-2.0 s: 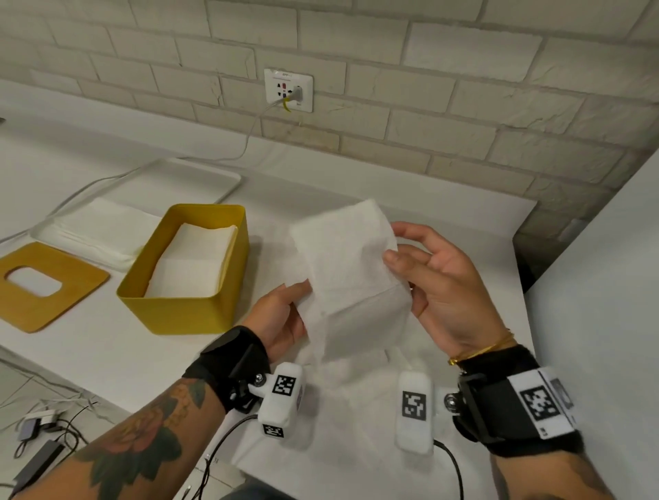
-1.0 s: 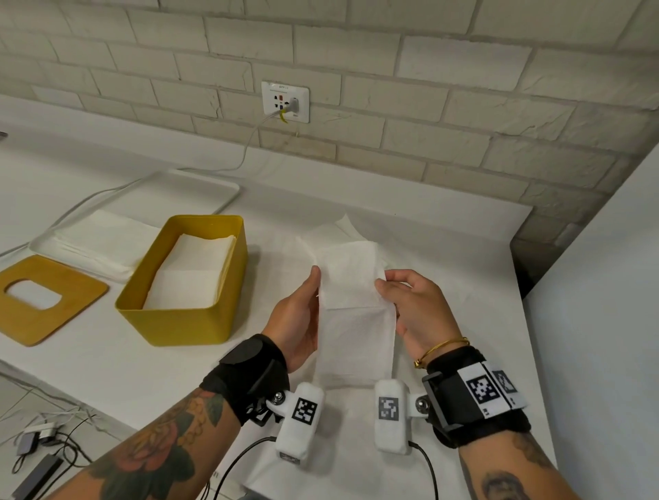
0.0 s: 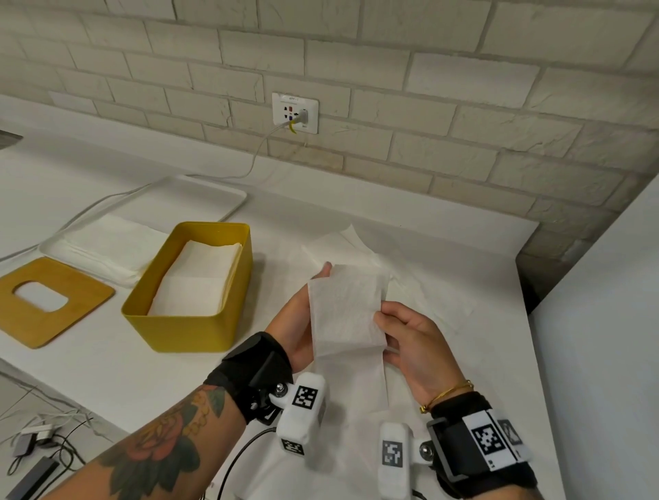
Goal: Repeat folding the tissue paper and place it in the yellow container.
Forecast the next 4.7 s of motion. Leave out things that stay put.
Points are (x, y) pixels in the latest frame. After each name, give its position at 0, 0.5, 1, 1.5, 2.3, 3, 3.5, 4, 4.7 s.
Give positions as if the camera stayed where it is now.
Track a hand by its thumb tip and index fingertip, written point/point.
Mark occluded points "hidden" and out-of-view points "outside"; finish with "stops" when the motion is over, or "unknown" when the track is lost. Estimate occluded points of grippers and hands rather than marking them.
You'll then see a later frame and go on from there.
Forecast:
stack of folded white tissues: (348, 338) (354, 338) (354, 335) (304, 289) (298, 316) (319, 312) (291, 281) (298, 275) (315, 264)
white tissue sheet: hidden hidden hidden (383, 317) (410, 331) (429, 276) (369, 314) (374, 318) (366, 322)
left hand: (324, 263)/(365, 287) (328, 291)/(350, 292) (336, 272)/(360, 288) (295, 245)/(307, 248) (286, 274)/(298, 275) (309, 277)/(324, 287) (302, 284)/(330, 292) (332, 322)/(332, 285) (319, 303)/(320, 266)
right hand: (376, 316)/(365, 308) (384, 311)/(376, 307) (384, 302)/(375, 300) (386, 348)/(384, 344) (443, 290)/(452, 290) (446, 237)/(439, 201) (412, 301)/(418, 281) (419, 306)/(417, 292) (404, 318)/(405, 305)

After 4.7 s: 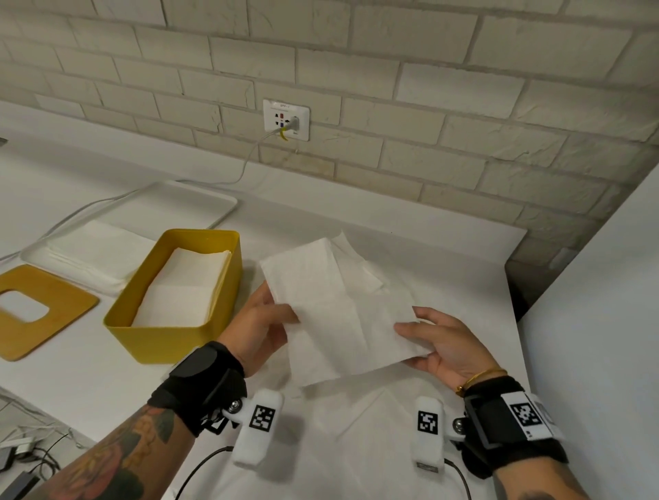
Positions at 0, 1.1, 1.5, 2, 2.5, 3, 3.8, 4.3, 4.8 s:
stack of folded white tissues: (304, 273) (365, 320) (341, 310) (301, 304) (284, 314) (264, 283) (315, 340) (339, 345) (334, 346)
white tissue sheet: (355, 332) (368, 320) hidden hidden hidden hidden hidden hidden hidden
white tissue sheet: hidden hidden hidden hidden (358, 302) (366, 257) (356, 337) (343, 342) hidden
left hand: (308, 313)/(309, 275) (325, 246)/(361, 260) (318, 249)/(342, 255) (294, 268)/(309, 271) (270, 276)/(284, 271) (252, 246)/(267, 245) (333, 311)/(343, 301) (299, 294)/(337, 302) (315, 301)/(338, 308)
right hand: (394, 327)/(396, 313) (374, 264)/(379, 258) (351, 288)/(363, 270) (319, 367)/(318, 363) (373, 269)/(389, 277) (383, 234)/(382, 231) (367, 297)/(375, 266) (358, 310)/(361, 293) (341, 304)/(356, 292)

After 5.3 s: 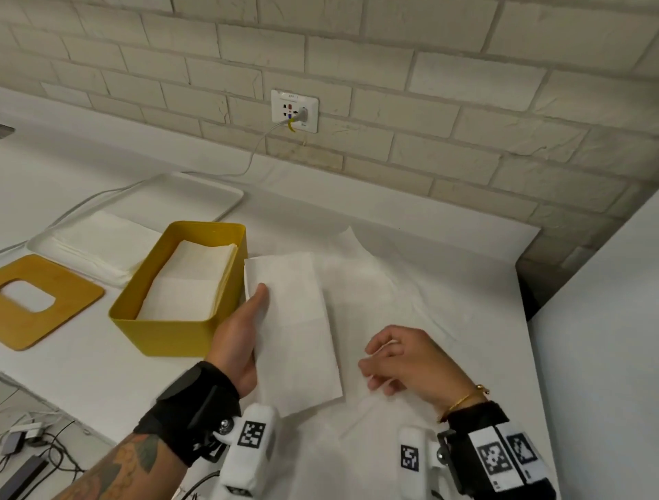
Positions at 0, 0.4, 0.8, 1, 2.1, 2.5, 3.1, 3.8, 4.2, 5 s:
stack of folded white tissues: (293, 332) (295, 349) (287, 346) (291, 328) (342, 345) (325, 320) (329, 346) (330, 347) (292, 321) (297, 345)
white tissue sheet: hidden (379, 342) (387, 331) (405, 317) (391, 334) (374, 310) (365, 297) hidden hidden hidden
left hand: (268, 284)/(287, 287) (271, 300)/(291, 304) (263, 299)/(283, 301) (268, 280)/(288, 281) (371, 311)/(373, 302) (342, 297)/(342, 282) (306, 276)/(334, 283) (318, 306)/(336, 310) (279, 276)/(298, 283) (282, 301)/(297, 308)
right hand: (360, 367)/(369, 356) (402, 295)/(408, 286) (414, 303)/(423, 302) (428, 276)/(426, 272) (367, 229)/(390, 244) (408, 267)/(379, 283) (395, 272)/(382, 255) (338, 286)/(341, 305) (319, 391)/(324, 378) (421, 302)/(431, 306)

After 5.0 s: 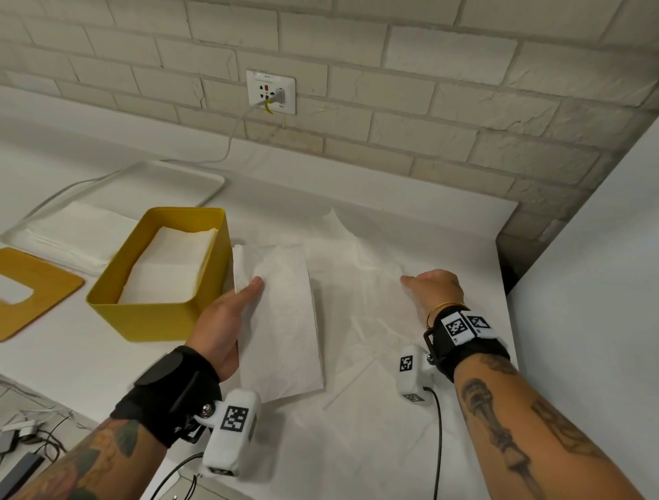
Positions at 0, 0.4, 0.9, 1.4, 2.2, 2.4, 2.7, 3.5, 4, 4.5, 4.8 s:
stack of folded white tissues: (278, 323) (277, 325) (276, 325) (284, 316) (336, 286) (342, 303) (344, 322) (342, 306) (369, 300) (361, 289) (338, 267)
white tissue sheet: (381, 304) (377, 306) (392, 320) (395, 319) (386, 305) (389, 319) (398, 329) (408, 269) (371, 300) hidden hidden
left hand: (261, 280)/(277, 287) (260, 284)/(278, 291) (263, 282)/(280, 289) (270, 276)/(287, 284) (360, 258)/(372, 274) (367, 268)/(376, 284) (381, 293)/(382, 290) (340, 260)/(351, 279) (335, 242)/(366, 258) (345, 245)/(360, 255) (317, 221)/(331, 234)
right hand: (401, 278)/(412, 283) (391, 275)/(394, 277) (433, 303)/(436, 296) (407, 295)/(413, 267) (392, 244)/(385, 208) (391, 251)/(387, 223) (392, 258)/(391, 232) (435, 233)/(430, 223) (393, 232)/(384, 261) (368, 242)/(373, 249) (337, 304)/(355, 280)

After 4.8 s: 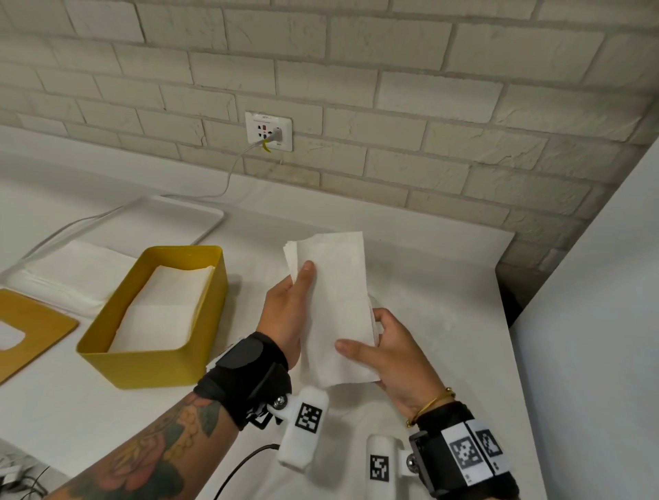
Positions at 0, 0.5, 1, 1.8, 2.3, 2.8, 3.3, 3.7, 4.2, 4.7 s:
stack of folded white tissues: (335, 307) (333, 310) (330, 307) (335, 311) (331, 285) (331, 299) (352, 332) (353, 318) (325, 320) (321, 319)
left hand: (312, 261)/(328, 273) (304, 266)/(320, 275) (302, 264)/(321, 272) (301, 266)/(315, 269) (295, 249)/(309, 253) (301, 253)/(318, 256) (324, 272)/(348, 283) (331, 276)/(345, 278) (322, 303)/(330, 292) (313, 303)/(319, 288)
right hand: (334, 346)/(353, 319) (353, 324)/(376, 308) (356, 326)/(361, 318) (365, 325)/(363, 340) (313, 349)/(375, 288) (372, 306)/(394, 281) (379, 276)/(378, 286) (351, 302)/(358, 288) (327, 345)/(321, 341) (445, 311)/(450, 319)

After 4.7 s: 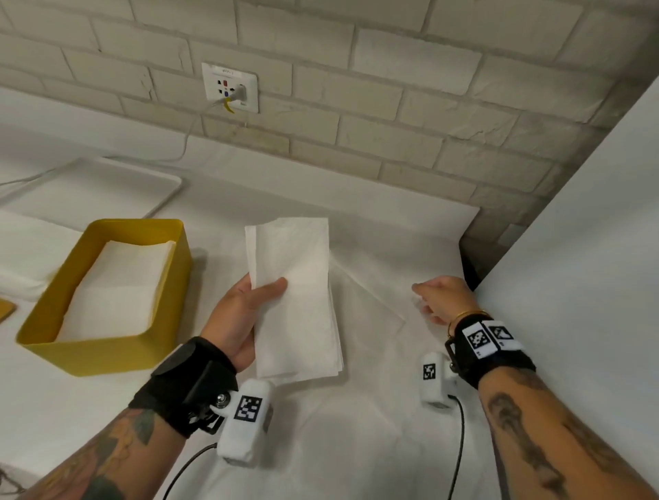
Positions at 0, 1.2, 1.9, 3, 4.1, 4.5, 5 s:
stack of folded white tissues: (295, 299) (259, 366) (264, 351) (267, 340) (269, 286) (267, 284) (262, 273)
white tissue sheet: (369, 304) (369, 304) (350, 288) (268, 340) hidden hidden hidden
left hand: (286, 283)/(291, 268) (250, 349)/(257, 333) (242, 320)/(259, 316) (240, 306)/(264, 304) (241, 258)/(250, 248) (233, 316)/(245, 280) (221, 306)/(224, 263)
right hand: (413, 285)/(417, 292) (378, 272)/(378, 275) (355, 271)/(361, 266) (284, 315)/(290, 309) (280, 287)/(269, 272) (268, 305)/(257, 295) (255, 281)/(249, 270)

